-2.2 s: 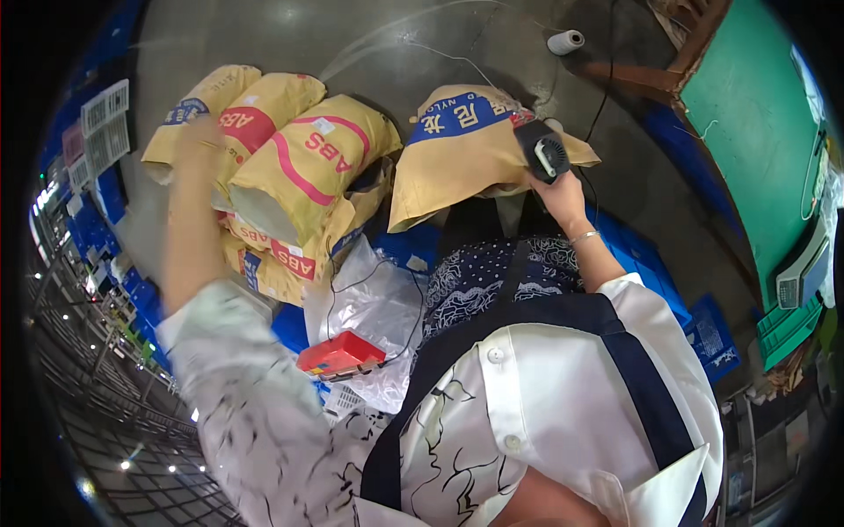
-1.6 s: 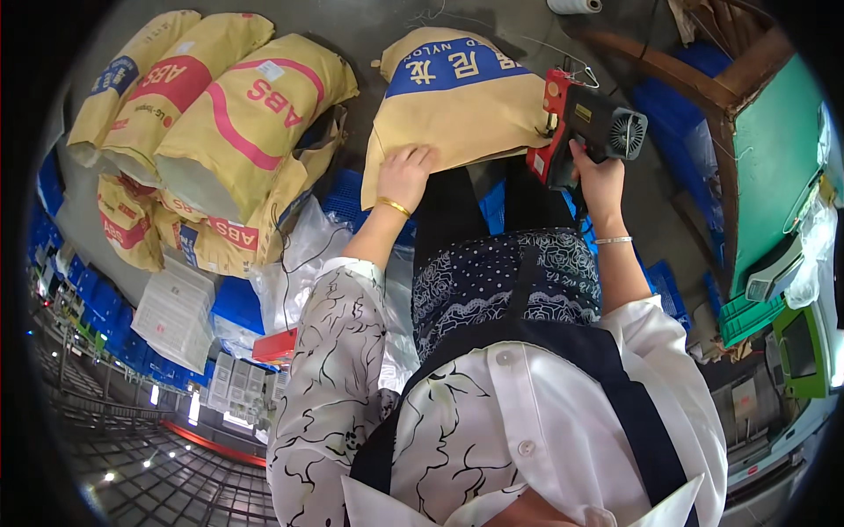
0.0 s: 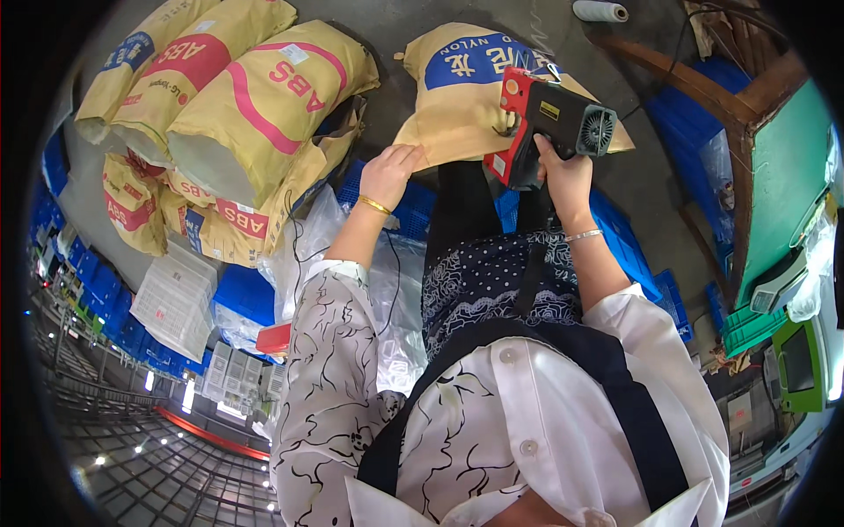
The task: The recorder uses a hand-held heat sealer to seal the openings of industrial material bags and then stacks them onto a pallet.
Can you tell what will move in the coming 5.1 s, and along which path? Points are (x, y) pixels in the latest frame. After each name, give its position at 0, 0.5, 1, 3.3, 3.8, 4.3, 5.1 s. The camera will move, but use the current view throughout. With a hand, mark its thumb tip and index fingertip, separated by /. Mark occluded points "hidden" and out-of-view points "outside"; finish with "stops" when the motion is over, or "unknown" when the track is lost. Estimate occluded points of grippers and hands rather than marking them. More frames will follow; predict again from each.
red and black handheld bag closer: (543, 125) (516, 126) (505, 120) (476, 110) (501, 126) (518, 133) (529, 132)
tan nylon sack with blue label: (475, 92) (481, 81) (497, 73) (507, 82) (507, 82) (507, 82) (481, 89)
left hand: (408, 165)/(421, 148) (415, 158)/(428, 142) (416, 150)/(428, 136) unknown
right hand: (538, 140)/(542, 150) (509, 145)/(511, 154) (495, 141)/(500, 156) (463, 136)/(475, 130) (486, 141)/(498, 152) (507, 151)/(514, 160) (523, 155)/(530, 164)

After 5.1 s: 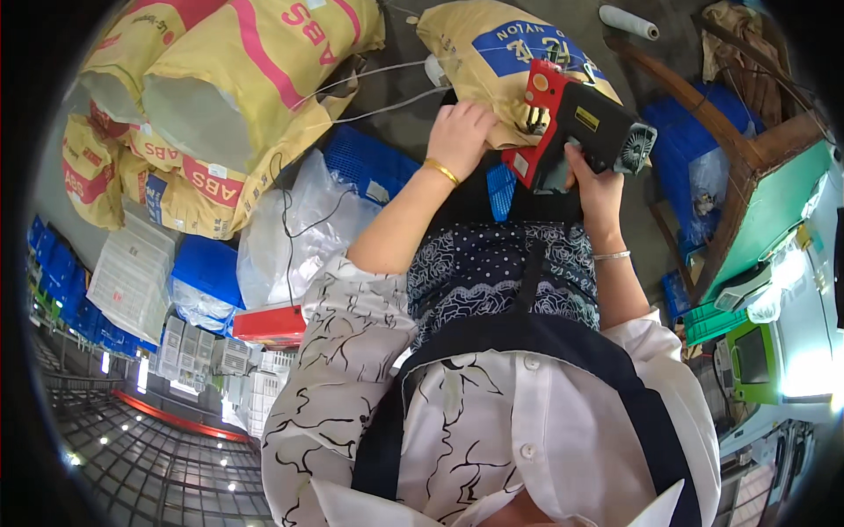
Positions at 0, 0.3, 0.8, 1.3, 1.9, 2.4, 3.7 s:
red and black handheld bag closer: (578, 128) (576, 130) (574, 132) (566, 130) (538, 132) (466, 142) (374, 143)
tan nylon sack with blue label: (514, 69) (516, 71) (516, 73) (522, 74) (552, 82) stops
left hand: (486, 143)/(499, 123) (470, 137)/(477, 129) (465, 135)/(466, 129) (463, 143)/(473, 136) (411, 173)/(410, 162) (361, 204)/(352, 199) (379, 189)/(365, 175)
right hand: (569, 149)/(572, 159) (563, 152)/(567, 162) (562, 156)/(567, 159) (555, 154)/(558, 159) (528, 153)/(531, 162) (453, 181)/(462, 166) (356, 216)/(372, 183)

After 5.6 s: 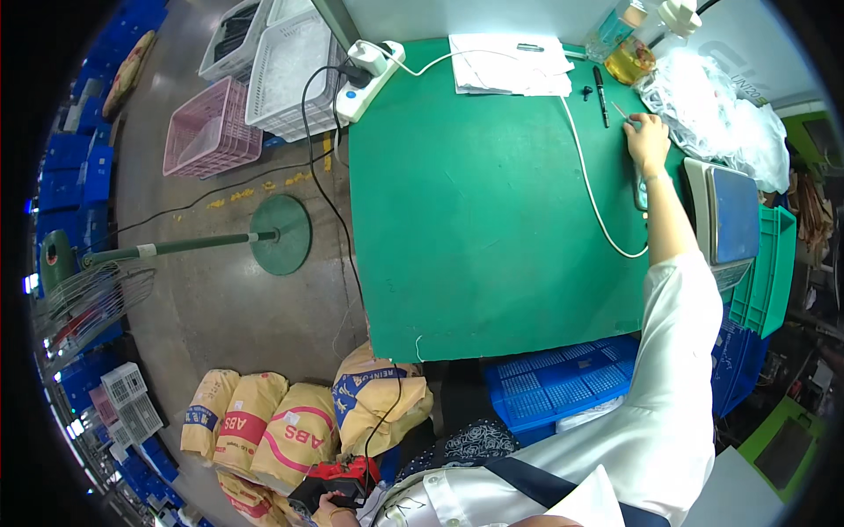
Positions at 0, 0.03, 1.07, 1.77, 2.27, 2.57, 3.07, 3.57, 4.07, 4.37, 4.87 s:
red and black handheld bag closer: (332, 484) (333, 486) (359, 498) (368, 503) (366, 500) (363, 500) (360, 494) (357, 498) (352, 497) (335, 494) (292, 460)
small dark thread snips: (629, 120) (627, 118) hidden (391, 460) (402, 460) (402, 460) (396, 460) (399, 461) (409, 436) (419, 410) (455, 315)
left hand: (323, 489)/(325, 491) (325, 489)/(326, 491) (361, 506)/(359, 504) (391, 516)/(384, 509) (396, 516)/(390, 508) (391, 516)/(385, 507) (390, 514)/(383, 506) (385, 515)/(380, 508) (379, 514)/(376, 511) (362, 514)/(355, 504) (341, 459)/(328, 450)
right hand: (627, 125)/(636, 118) (629, 124)/(637, 119) (616, 99)/(607, 94) (397, 459)/(398, 456) (405, 460)/(410, 456) (408, 458)/(412, 457) (401, 458)/(407, 457) (400, 456)/(404, 455) (399, 453)/(403, 450) (420, 427)/(425, 421) (459, 314)/(465, 304)

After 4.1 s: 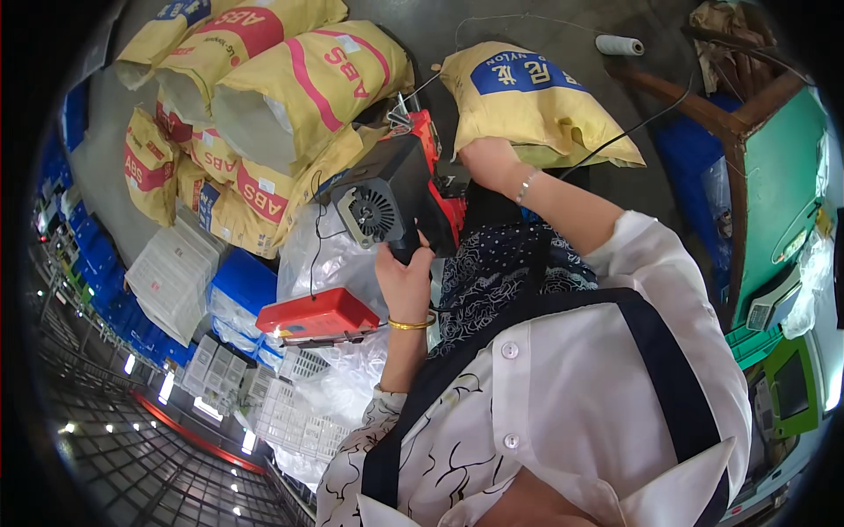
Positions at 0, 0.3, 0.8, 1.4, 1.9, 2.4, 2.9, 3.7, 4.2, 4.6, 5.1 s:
red and black handheld bag closer: (398, 188) (409, 163) (686, 55) (796, 146) (794, 159) (787, 175) stops
tan nylon sack with blue label: (534, 105) (534, 105) (534, 105) (534, 105) (534, 105) (506, 121) (508, 122) (517, 140) (541, 130) (510, 128) (532, 128)
small dark thread snips: (581, 155) (672, 150) (789, 161) (763, 185) (760, 170) hidden hidden hidden hidden hidden hidden
left hand: (423, 244)/(415, 234) (429, 229)/(417, 204) (672, 123)/(667, 93) (783, 179)/(773, 154) (784, 191)/(769, 158) (488, 150)/(483, 172) (444, 144)/(455, 151) (445, 156)/(457, 174) (460, 163)/(452, 157) (428, 175)/(438, 167) (449, 139)/(460, 148)
right hand: (473, 165)/(475, 164) (559, 154)/(564, 152) (794, 166)/(798, 168) (765, 186)/(763, 188) (770, 172)/(768, 170) (687, 239)/(677, 243) (594, 146)/(593, 148) (599, 161)/(601, 153) (637, 171)/(634, 175) (612, 159)/(617, 153) (618, 150)/(623, 144)

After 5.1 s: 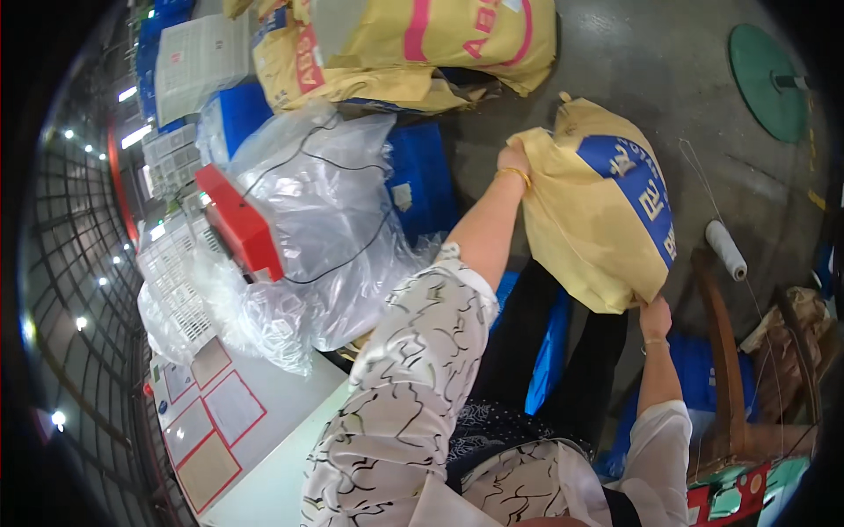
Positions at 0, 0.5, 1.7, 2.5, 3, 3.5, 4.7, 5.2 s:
tan nylon sack with blue label: (596, 204) (590, 198) (527, 221) (542, 227) (565, 257) (588, 103) (228, 145) (223, 140)
left hand: (517, 135)/(518, 152) (532, 232)/(499, 232) (515, 241)/(492, 235) (489, 293)/(498, 290) (524, 260)/(535, 251) (429, 47)/(455, 37) (270, 109)/(288, 102) (252, 140)/(265, 137)
right hand: (640, 295)/(648, 294) (633, 290)/(645, 277) (596, 231)/(612, 224) (648, 155)/(637, 162) (723, 195)/(706, 188) (831, 190)/(804, 151) (368, 23)/(355, 36) (383, 107)/(370, 113)

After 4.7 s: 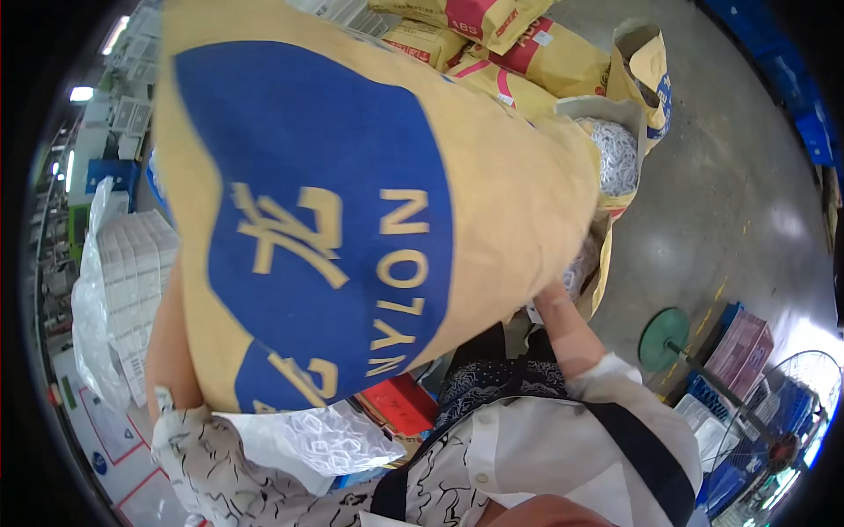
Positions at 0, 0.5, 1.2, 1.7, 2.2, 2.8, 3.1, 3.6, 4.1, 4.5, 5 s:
tan nylon sack with blue label: (363, 204) (346, 199) (468, 197) (492, 157) (528, 157) (529, 149) (518, 159) (530, 148) (526, 169) (495, 185) (497, 191)
left hand: (488, 262)/(491, 258) (422, 249)/(424, 248) (537, 102)/(534, 111) (482, 91)/(477, 80) (475, 234)/(494, 227) (482, 218)/(501, 208) (499, 204)/(518, 206) (502, 206)/(517, 204) (473, 223)/(489, 209) (433, 248)/(443, 236) (430, 263)/(439, 250)
right hand: (557, 228)/(529, 210) (470, 249)/(448, 238) (431, 304)/(425, 290) (473, 246)/(460, 246) (585, 199)/(581, 204) (580, 199)/(565, 209) (582, 273)/(577, 281) (491, 254)/(485, 231) (588, 180)/(581, 193) (564, 49)/(547, 62) (553, 68)/(547, 71)

